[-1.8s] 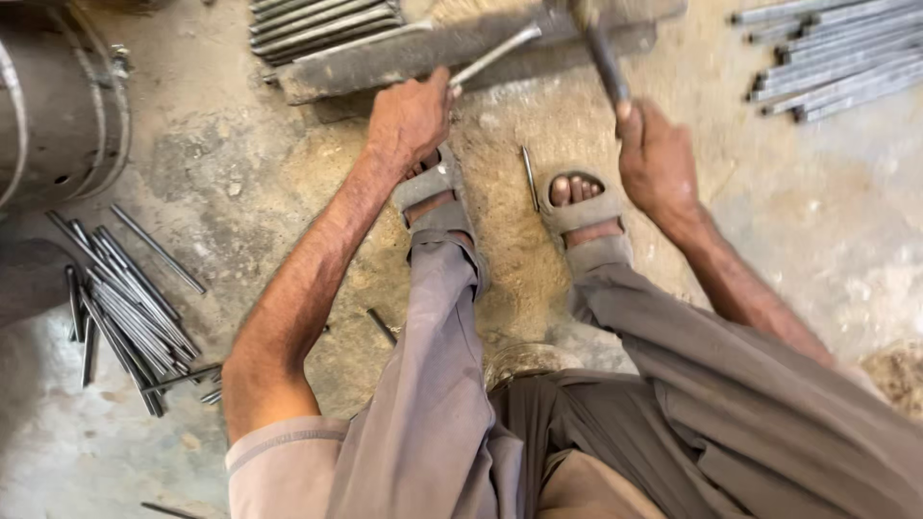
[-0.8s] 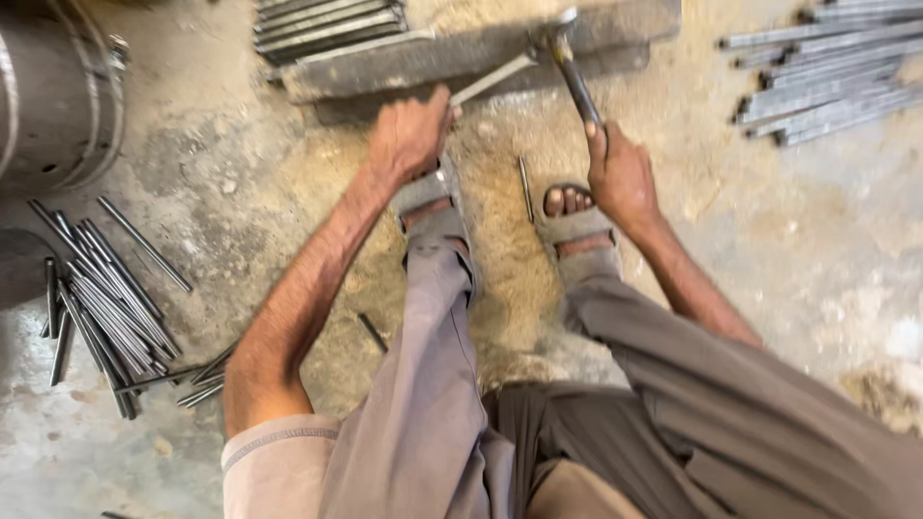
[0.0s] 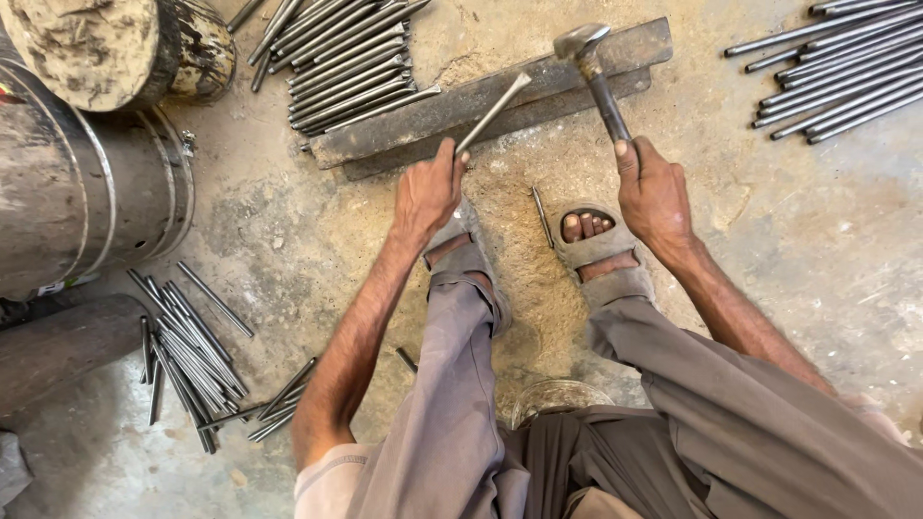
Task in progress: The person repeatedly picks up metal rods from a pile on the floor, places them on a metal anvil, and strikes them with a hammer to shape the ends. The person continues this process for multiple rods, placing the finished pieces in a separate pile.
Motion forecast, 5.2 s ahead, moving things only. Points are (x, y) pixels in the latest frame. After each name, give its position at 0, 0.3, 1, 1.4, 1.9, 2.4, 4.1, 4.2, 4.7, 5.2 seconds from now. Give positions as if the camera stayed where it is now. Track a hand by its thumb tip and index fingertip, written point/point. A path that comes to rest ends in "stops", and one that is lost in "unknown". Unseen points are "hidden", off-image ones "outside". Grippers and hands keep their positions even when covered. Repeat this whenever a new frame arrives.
metal hammer: (603, 95) (584, 108) (585, 103) (589, 124) (579, 109) (577, 121) hidden hidden (616, 99) (594, 114)
steel rod: (487, 118) (491, 119) (497, 117) (496, 116) (488, 122) (476, 206) hidden hidden hidden hidden
steel rod: (215, 298) (215, 298) (215, 298) (215, 298) (215, 298) (215, 298) (215, 298) (215, 298) (216, 350) (365, 110)
left hand: (462, 157)/(452, 161) (466, 149)/(449, 158) (472, 143)/(453, 150) (473, 139)/(454, 145) (467, 144)/(450, 150) (468, 212)/(464, 200) (263, 324)/(226, 338) (260, 320)/(218, 334) (201, 343)/(178, 352) (338, 132)/(335, 102)
right hand: (620, 143)/(624, 161) (606, 148)/(611, 165) (609, 143)/(619, 163) (614, 159)/(622, 164) (595, 153)/(611, 157) (594, 157)/(607, 170) (652, 136)/(648, 139) (647, 138)/(647, 140) (629, 141)/(645, 164) (607, 148)/(618, 166)

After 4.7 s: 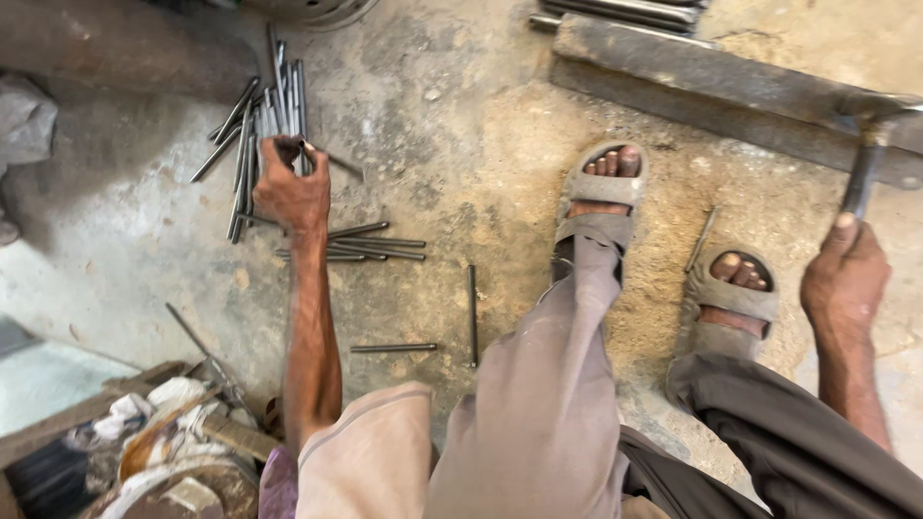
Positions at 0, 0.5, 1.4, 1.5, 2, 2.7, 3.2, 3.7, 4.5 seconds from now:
metal hammer: (862, 173) (838, 174) (873, 230) (881, 216) outside outside (855, 187) (837, 174) (850, 169)
steel rod: (320, 154) (761, 11) (752, 151) (770, 119) (737, 105) stops
left hand: (307, 139)/(285, 133) (721, 16)/outside (685, 166)/(678, 157) (696, 138)/(686, 129) (680, 111)/(668, 108) (687, 115)/(682, 103) (687, 119)/(679, 110) (689, 115)/(684, 102) (689, 122)/(670, 112)
right hand: (843, 221)/(828, 251) (828, 214)/(811, 237) (864, 270)/(833, 295) (867, 264)/(833, 289) outside (915, 217)/(881, 223) (862, 215)/(842, 229) (834, 218)/(829, 227) (851, 219)/(825, 248)

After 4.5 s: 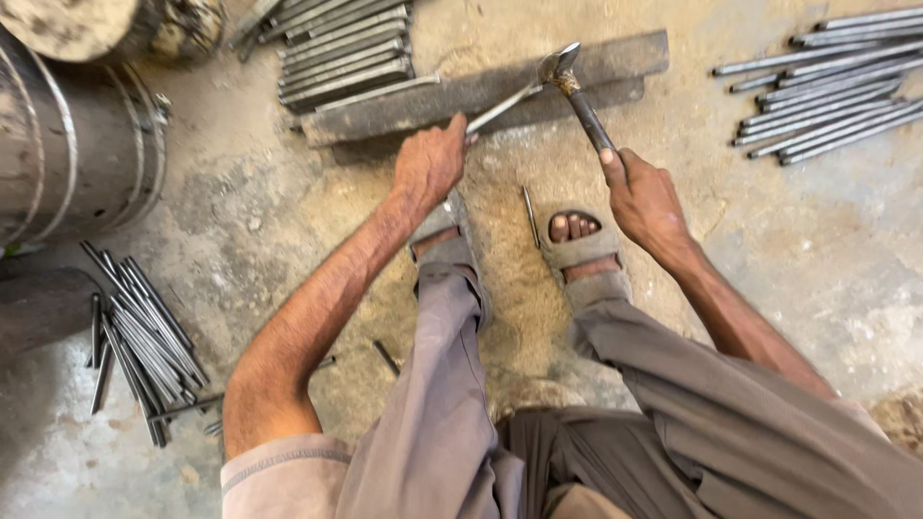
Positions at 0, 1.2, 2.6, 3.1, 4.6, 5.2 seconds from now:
metal hammer: (586, 115) (621, 94) (598, 121) (610, 89) (585, 111) (605, 103)
steel rod: (496, 111) (504, 108) (492, 118) (495, 109) (418, 112) hidden
left hand: (469, 135)/(452, 134) (473, 132)/(461, 131) (468, 153)/(453, 154) (468, 137)/(451, 140) (399, 127)/(386, 135) (313, 130)/(285, 119)
right hand: (609, 152)/(614, 178) (621, 146)/(622, 149) (613, 160)/(618, 177) (632, 147)/(625, 169) (595, 148)/(603, 161) (616, 142)/(624, 167)

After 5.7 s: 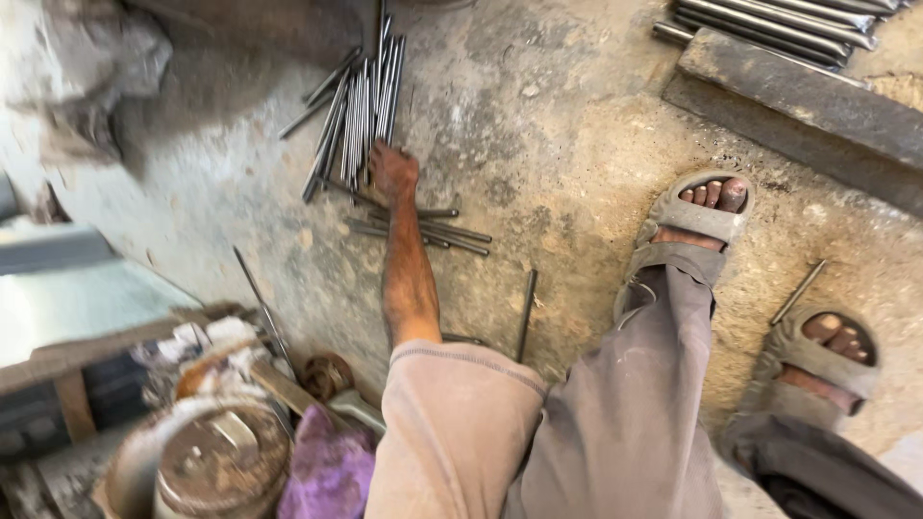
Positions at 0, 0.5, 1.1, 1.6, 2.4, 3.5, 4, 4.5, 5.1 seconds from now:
steel rod: hidden hidden hidden hidden (880, 113) (853, 160) (865, 156) stops
left hand: (405, 140)/(370, 125) (399, 159)/(368, 146) (396, 168)/(375, 160) (405, 147)/(392, 147) (865, 107)/(895, 94) (772, 158)/(766, 141) (795, 149)/(768, 145) (792, 160)/(772, 153) (783, 161)/(790, 130)

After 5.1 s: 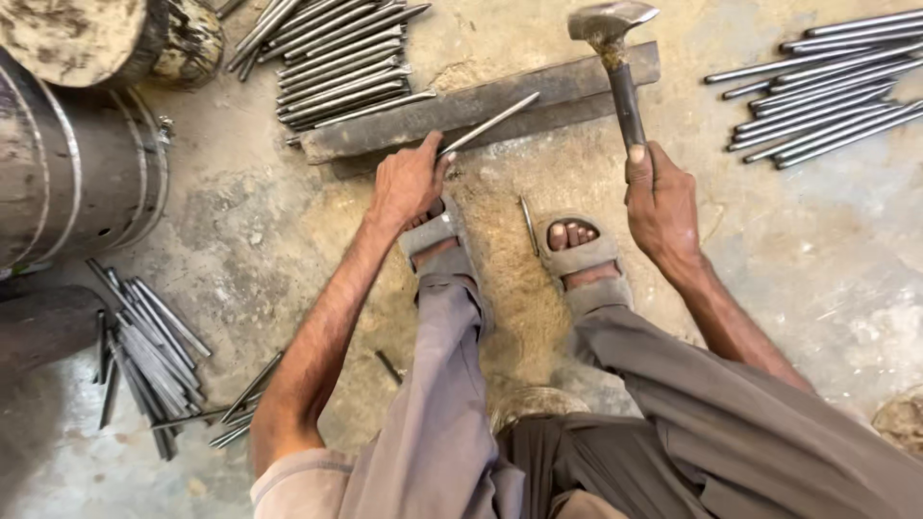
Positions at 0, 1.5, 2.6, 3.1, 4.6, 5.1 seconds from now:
metal hammer: (626, 98) (664, 90) (579, 131) (579, 109) (597, 115) hidden
left hand: (447, 162)/(435, 141) (461, 144)/(441, 153) (458, 135)/(439, 147) (463, 136)/(444, 142) (315, 91)/(273, 69) (212, 325)/(179, 342)
right hand: (634, 154)/(632, 177) (671, 136)/(660, 151) (601, 158)/(615, 167) (596, 148)/(609, 163) (613, 155)/(621, 170) unknown

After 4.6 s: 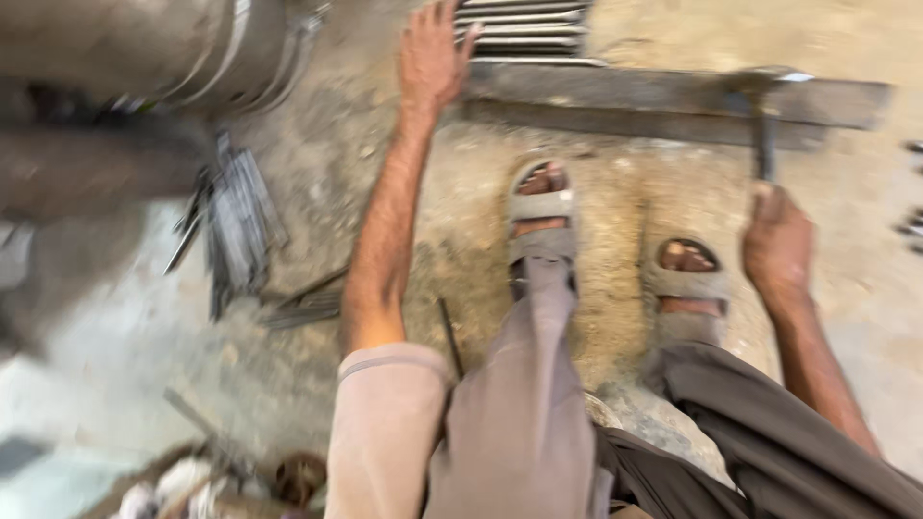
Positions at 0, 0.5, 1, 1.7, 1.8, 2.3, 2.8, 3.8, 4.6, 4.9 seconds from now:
metal hammer: (763, 141) hidden hidden (772, 140) (768, 140) (788, 200) (795, 210) (733, 150) (898, 99) (749, 143)
steel rod: (264, 198) (264, 198) (260, 197) (495, 77) (550, 64) (683, 179) (686, 33) (635, 111) (642, 107) (640, 106)
left hand: (484, 21)/outside (295, 218)/(262, 223) (281, 232)/(245, 239) (480, 80)/(480, 50) (545, 60)/(546, 32) (672, 189)/(685, 165) (664, 75)/(654, 71) (589, 126)/(579, 125) stops

